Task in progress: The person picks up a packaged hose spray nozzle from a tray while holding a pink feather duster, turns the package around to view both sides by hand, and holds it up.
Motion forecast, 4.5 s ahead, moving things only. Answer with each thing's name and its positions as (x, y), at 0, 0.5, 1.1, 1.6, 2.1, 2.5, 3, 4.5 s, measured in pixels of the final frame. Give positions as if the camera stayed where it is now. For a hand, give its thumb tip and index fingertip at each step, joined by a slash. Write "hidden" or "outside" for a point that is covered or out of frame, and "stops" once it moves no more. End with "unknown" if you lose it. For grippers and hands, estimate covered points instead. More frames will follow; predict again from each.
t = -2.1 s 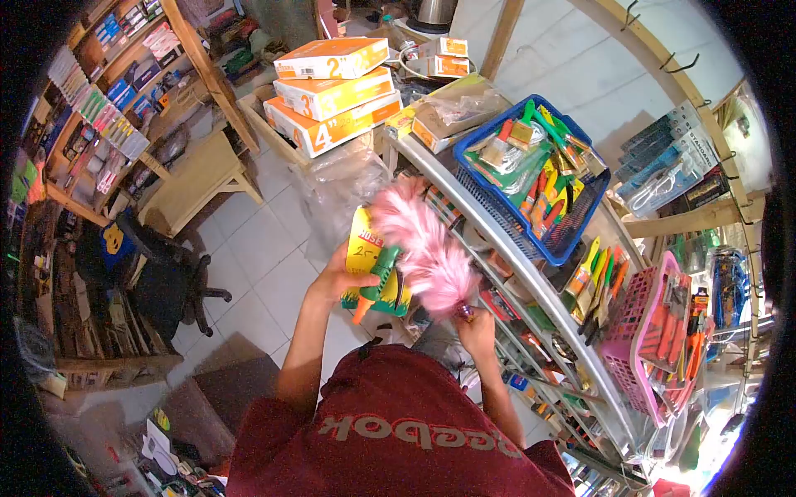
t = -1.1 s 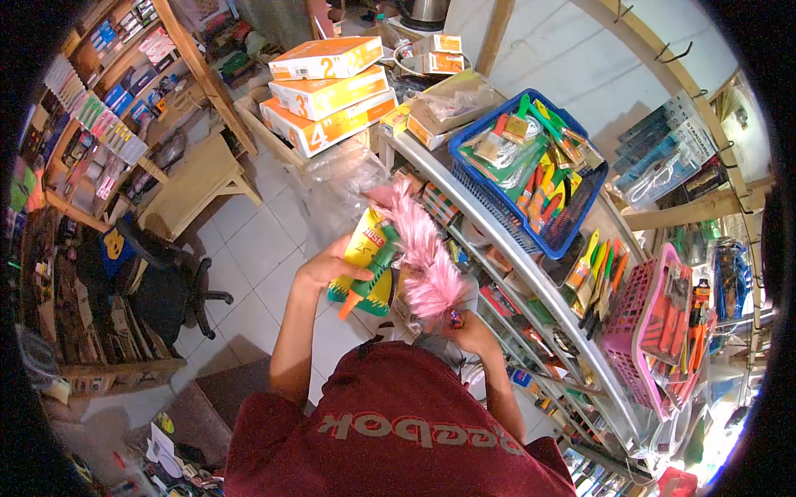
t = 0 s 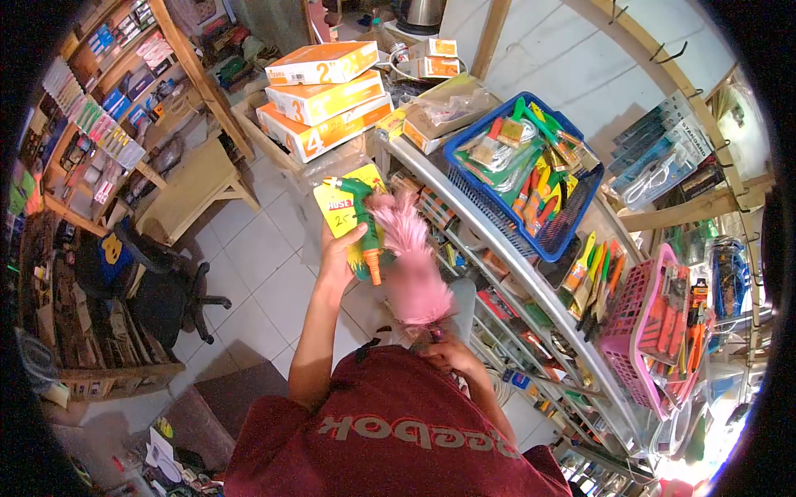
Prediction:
pink feather duster: (413, 263) (411, 264) (410, 288) (428, 286) (442, 282) (452, 280) (455, 281) (460, 285)
green hose nozzle on yellow card: (357, 217) (350, 210) (335, 202) (403, 149) (669, 87) (683, 84) (677, 85) (710, 165)
left hand: (365, 226)/(349, 203) (365, 225)/(356, 202) (349, 212)/(322, 196) (408, 159)/(384, 132) (679, 96)/(670, 51) (692, 81)/(687, 55) (684, 82)/(681, 64) (699, 177)/(709, 150)
right hand: (426, 352)/(428, 354) (427, 348)/(428, 351) (435, 358)/(438, 362) (446, 341)/(452, 349) (448, 335)/(453, 339) (454, 332)/(460, 341) stops

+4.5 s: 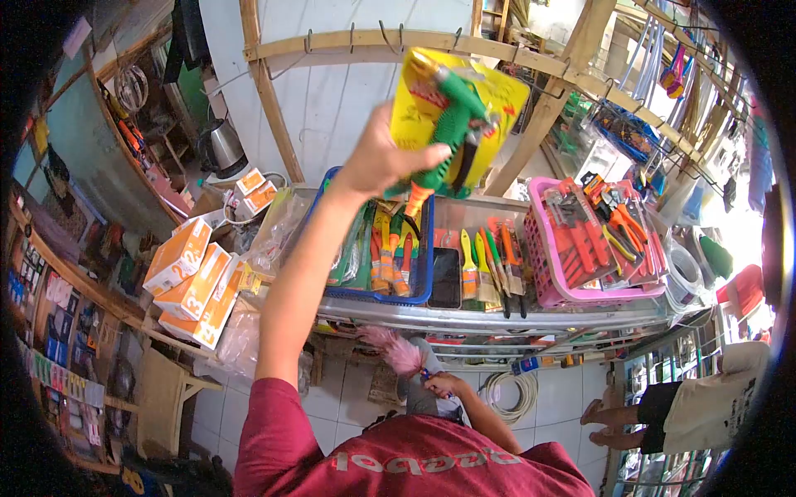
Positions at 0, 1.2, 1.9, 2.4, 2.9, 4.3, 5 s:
pink feather duster: (398, 352) (397, 351) (399, 351) (399, 351) (402, 350) (423, 349) (417, 349)
green hose nozzle on yellow card: (455, 122) (306, 90) (288, 96) (296, 107) (316, 102) (351, 81) (350, 84)
left hand: (448, 150)/(448, 107) (297, 76)/(276, 27) (281, 82)/(269, 33) (292, 94)/(284, 39) (321, 100)/(294, 44) (351, 90)/(323, 54) (353, 245)/(354, 215)

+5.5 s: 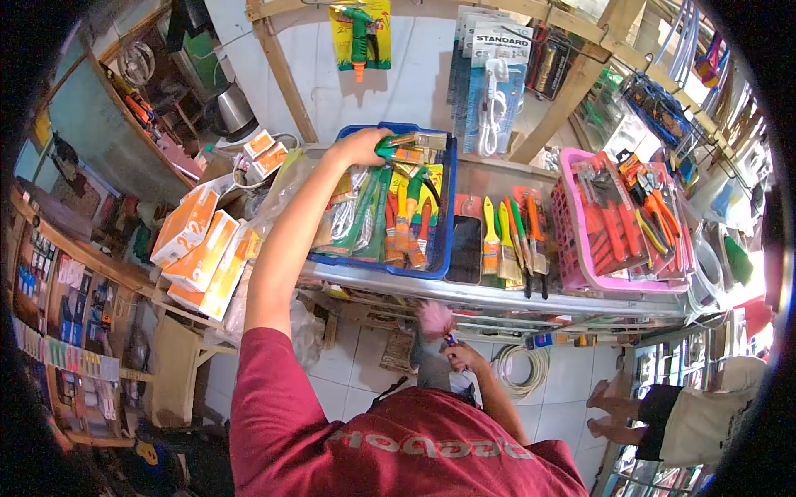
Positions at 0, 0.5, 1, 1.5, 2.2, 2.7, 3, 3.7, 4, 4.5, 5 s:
pink feather duster: (435, 321) (435, 319) (433, 321) (433, 322) (425, 325) (406, 336) (436, 334) (399, 312) (401, 311) (362, 381) (395, 304)
green hose nozzle on yellow card: (417, 188) (417, 188) (430, 186) (428, 170) (337, 149) (303, 319) (341, 369) (338, 367) (338, 368) (344, 343) (348, 362)
left hand: (384, 157)/(395, 137) (400, 167)/(403, 152) (422, 202)/(411, 172) (416, 182)/(409, 161) (347, 162)/(317, 136) (321, 343)/(310, 320) (346, 376)/(347, 361) (338, 381)/(345, 367) (331, 386)/(340, 373) (332, 379)/(343, 367) (335, 377)/(348, 367)
right hand: (444, 353)/(453, 356) (444, 352)/(453, 355) (442, 353)/(449, 357) (442, 354)/(452, 358) (438, 363)/(448, 365) (433, 378)/(443, 382) (438, 384)/(438, 377) (421, 381)/(421, 371) (417, 375)/(416, 372) (418, 376)/(413, 370) (416, 368)/(416, 363)

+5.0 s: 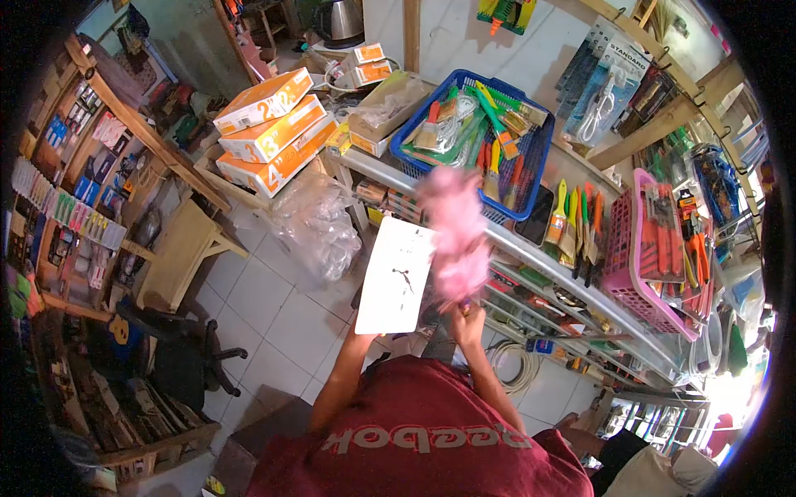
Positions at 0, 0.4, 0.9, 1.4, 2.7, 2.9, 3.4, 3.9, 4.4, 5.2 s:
pink feather duster: (456, 239) (477, 246) (421, 301) (472, 269) (512, 246) (471, 262) (494, 233) (455, 321) (486, 240) (474, 324)
green hose nozzle on yellow card: (396, 277) (406, 280) (416, 256) (421, 280) (456, 280) (440, 297) (439, 271) (437, 261) (435, 296) (441, 262)
left hand: (379, 286)/(394, 282) (390, 284)/(405, 279) (392, 285)/(406, 279) (416, 278)/(429, 273) (452, 294)/(455, 277) (434, 288)/(448, 274) (445, 283)/(426, 245) (441, 293)/(416, 254) (438, 301)/(420, 269) (450, 307)/(429, 266)
right hand: (454, 308)/(453, 304) (469, 311)/(470, 307) (463, 314)/(469, 316) (488, 326)/(493, 319) (526, 300)/(521, 295) (516, 311)/(513, 302) (526, 302)/(528, 300) (522, 308)/(521, 299) (524, 298)/(524, 298) (524, 305)/(520, 299)

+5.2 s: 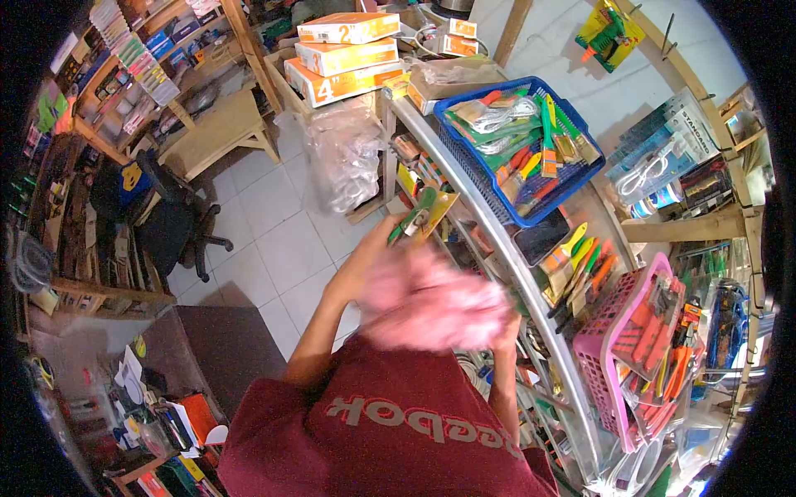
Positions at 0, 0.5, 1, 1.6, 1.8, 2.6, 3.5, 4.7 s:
pink feather duster: (433, 304) (417, 291) (511, 226) (490, 234) (487, 232) (459, 250) (354, 283) (473, 229)
green hose nozzle on yellow card: (424, 219) (421, 215) (412, 243) (411, 255) (410, 253) (386, 274) (353, 202) (402, 233)
left hand: (410, 264)/(412, 218) (399, 248)/(402, 218) (402, 247)/(406, 218) (405, 270)/(412, 228) (401, 273)/(410, 232) (383, 260)/(399, 232) (338, 210)/(360, 208) (388, 224)/(407, 224)
right hand: (487, 312)/(488, 306) (481, 311)/(484, 307) (495, 300)/(498, 290) (495, 304)/(499, 300) (488, 305)/(495, 292) (486, 302)/(492, 290) (415, 295)/(424, 295) (465, 299)/(464, 291)

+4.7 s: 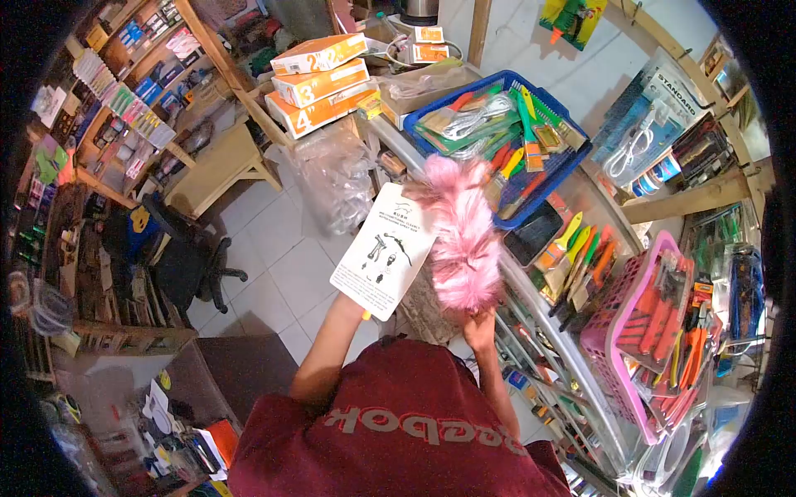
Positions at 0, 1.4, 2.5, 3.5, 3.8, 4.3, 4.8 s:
pink feather duster: (461, 236) (387, 327) (424, 308) (455, 235) (405, 321) (451, 240) (393, 339)
green hose nozzle on yellow card: (386, 251) (371, 242) (416, 240) (413, 281) (427, 259) (419, 286) (419, 265)
left hand: (370, 245)/(391, 242) (375, 263)/(379, 247) (409, 284)/(413, 267) (408, 285)/(411, 269) (394, 283)/(399, 272) (411, 282)/(421, 272) (388, 291)/(396, 279)
right hand: (462, 307)/(460, 299) (462, 318)/(461, 308) (469, 323)/(480, 319) (483, 305)/(482, 299) (474, 328)/(479, 323) (479, 313)/(480, 306) (470, 344)/(469, 333)

